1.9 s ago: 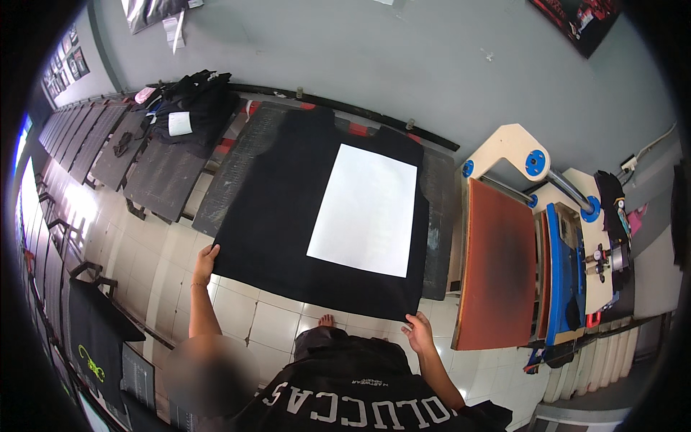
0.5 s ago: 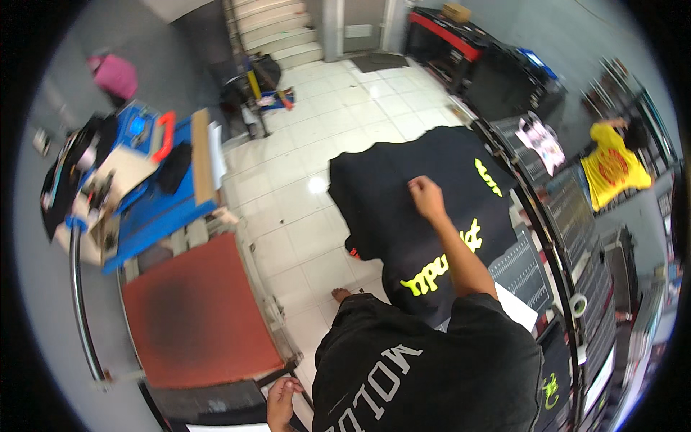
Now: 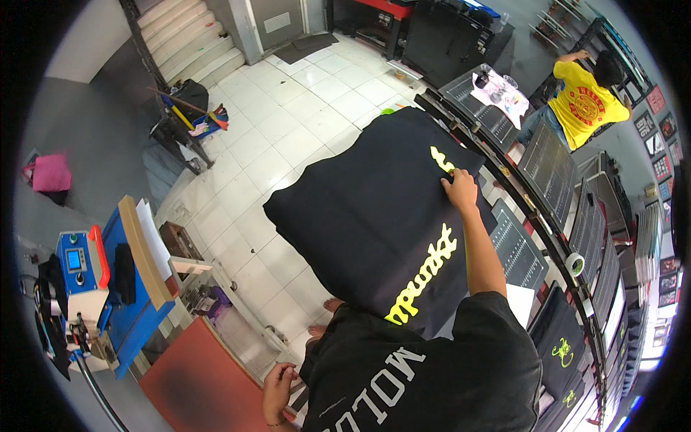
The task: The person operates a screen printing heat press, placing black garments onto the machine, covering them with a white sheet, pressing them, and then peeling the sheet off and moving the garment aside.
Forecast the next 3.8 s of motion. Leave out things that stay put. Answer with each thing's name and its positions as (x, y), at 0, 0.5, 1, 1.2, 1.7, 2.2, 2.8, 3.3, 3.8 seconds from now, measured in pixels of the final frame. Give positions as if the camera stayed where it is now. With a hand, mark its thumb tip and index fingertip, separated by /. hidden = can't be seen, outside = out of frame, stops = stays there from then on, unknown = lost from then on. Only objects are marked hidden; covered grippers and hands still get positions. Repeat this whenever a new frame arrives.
black shirt panel with neon lettering: (373, 221) (370, 217) (368, 224) (322, 254) outside hidden (214, 414) (200, 419) (209, 427)
left hand: (291, 369)/(294, 367) (297, 360)/(299, 357) (298, 352)/(294, 344) (319, 331)/(306, 306) outside unknown
right hand: (445, 182)/(453, 175) (445, 183)/(451, 179) (429, 193)/(433, 189) (339, 306)/(340, 294) (288, 384)/(255, 358) unknown

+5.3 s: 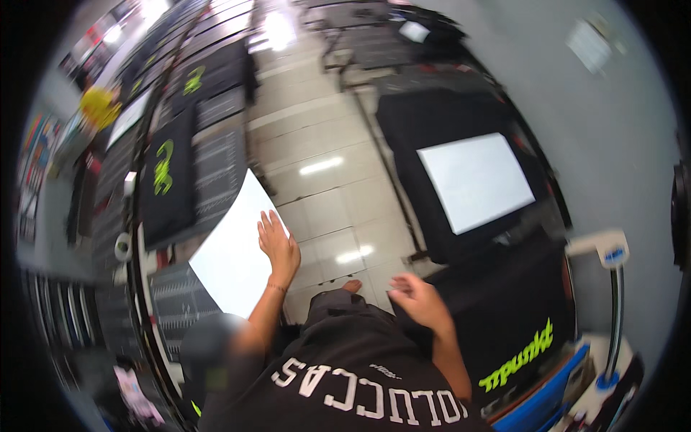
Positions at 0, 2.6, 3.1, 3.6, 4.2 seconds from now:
white cover sheet: (476, 180) (476, 180) (476, 180) (476, 180) (480, 247)
white cover sheet: (240, 248) (527, 386) hidden hidden hidden
blue and cream heat press head with red handle: (551, 405) (546, 421) (544, 418) (549, 413) (559, 419)
right hand: (392, 294)/(396, 279) outside outside outside outside

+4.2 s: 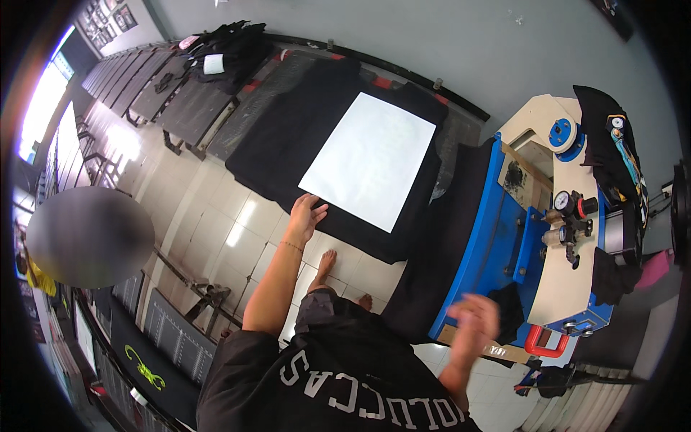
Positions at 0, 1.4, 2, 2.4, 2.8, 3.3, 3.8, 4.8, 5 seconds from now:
black shirt panel with neon lettering: (340, 157) (340, 157) (340, 157) (340, 157) (340, 157) (340, 157) (340, 157) (354, 161) (353, 159)
white cover sheet: (369, 160) (450, 169) (441, 171) (368, 198) (230, 334) (247, 404) hidden hidden hidden
left hand: (312, 197)/(314, 196) (393, 148)/(386, 127) (385, 190)/(383, 170) (328, 233)/(327, 231) (207, 378)/(206, 371) outside (287, 169)/(285, 155) (389, 131)/(393, 114) (380, 205)/(386, 178)
right hand: (465, 312)/(466, 297) (486, 203)/(482, 210) (436, 211)/(442, 217) (330, 259)/(334, 251) (341, 333)/(337, 320) (332, 324)/(329, 314) (397, 171)/(394, 170) (451, 111)/(455, 115) (451, 109)/(456, 112)

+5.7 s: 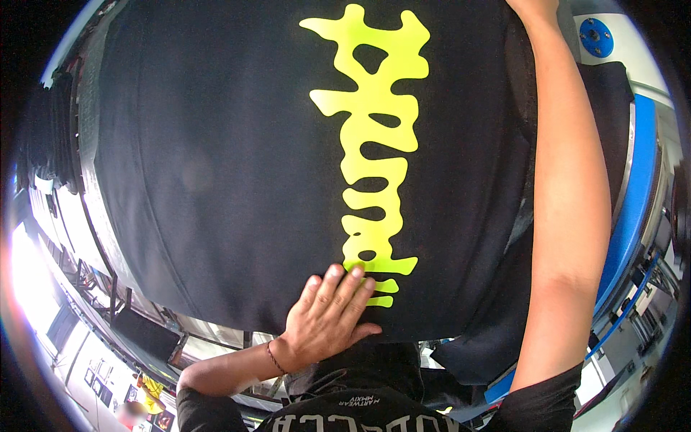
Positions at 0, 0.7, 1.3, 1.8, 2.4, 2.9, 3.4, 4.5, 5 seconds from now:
black shirt panel with neon lettering: (302, 151) (286, 185) stops
black shirt panel with neon lettering: (518, 281) (518, 281) (518, 281) (518, 281) (518, 281) (518, 281) (518, 281) (460, 278) (397, 288)
white cover sheet: hidden hidden hidden hidden hidden hidden hidden (528, 265) (481, 293)
blue and cream heat press head with red handle: (642, 243) (642, 243) (642, 243) (642, 243) (633, 273) (636, 291) (639, 306) (650, 289) (653, 297)
left hand: (378, 334)/(370, 284) (376, 353)/(367, 318) (227, 285)/(194, 274) (308, 272)/(307, 265) (435, 316)/(427, 283) (431, 321)/(425, 318) (429, 329)/(425, 316) (303, 329)/(313, 321) (234, 337)/(242, 324)
right hand: outside (435, 23)/outside (386, 375)/(420, 346) (591, 410)/(594, 399) (589, 404)/(586, 391) (583, 413)/(580, 403) (579, 420)/(578, 404) (600, 380)/(602, 371) (595, 364)/(604, 372)

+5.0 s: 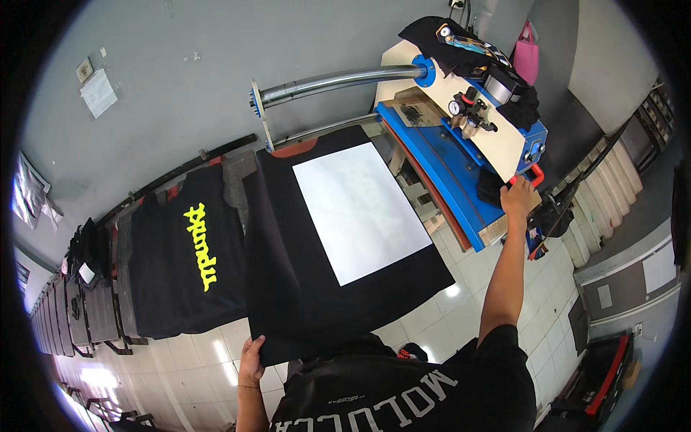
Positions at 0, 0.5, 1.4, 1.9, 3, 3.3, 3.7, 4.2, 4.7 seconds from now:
black shirt panel with neon lettering: (337, 243) (330, 237) (165, 191) (139, 159) (197, 262) (206, 250) stops
white cover sheet: (361, 212) (361, 210) hidden hidden (185, 250) (197, 241) stops
black shirt panel with neon lettering: (524, 353) (524, 353) (524, 353) (524, 353) (524, 353) (524, 353) (524, 353) (456, 406) (463, 406)
left hand: (263, 337)/(268, 330) (252, 334)/(258, 330) (36, 232)/(40, 224) (31, 217)/(35, 211) (147, 335)/(150, 342) (150, 347)/(150, 347) (190, 272)/(192, 267) (431, 331)/(430, 331) (445, 347)/(444, 346)
right hand: (506, 186)/(519, 178) (452, 263)/(448, 271) (243, 35)/(249, 30) (153, 48)/(170, 29) (271, 313)/(272, 309) (277, 317)/(279, 316) (393, 342)/(389, 338) outside outside

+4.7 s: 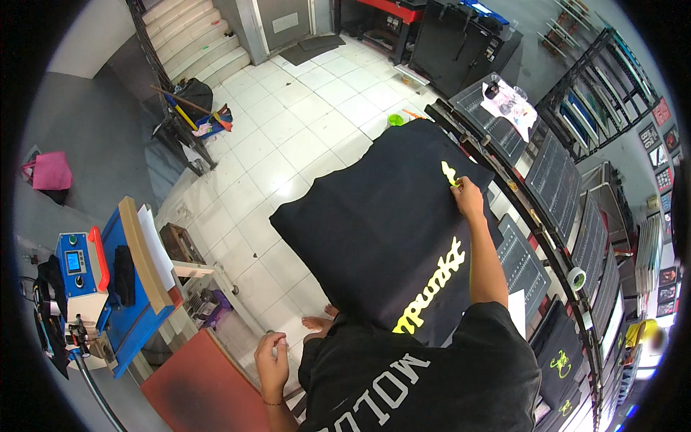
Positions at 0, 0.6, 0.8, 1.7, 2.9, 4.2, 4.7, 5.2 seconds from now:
black shirt panel with neon lettering: (378, 232) (336, 268) (270, 368) outside outside outside outside hidden
left hand: (282, 340)/(283, 337) (329, 327)/(324, 305) (303, 400)/(294, 395) outside/(303, 411) outside outside outside unknown
right hand: (453, 187)/(458, 185) (353, 300)/(350, 292) (330, 411)/(313, 395) unknown

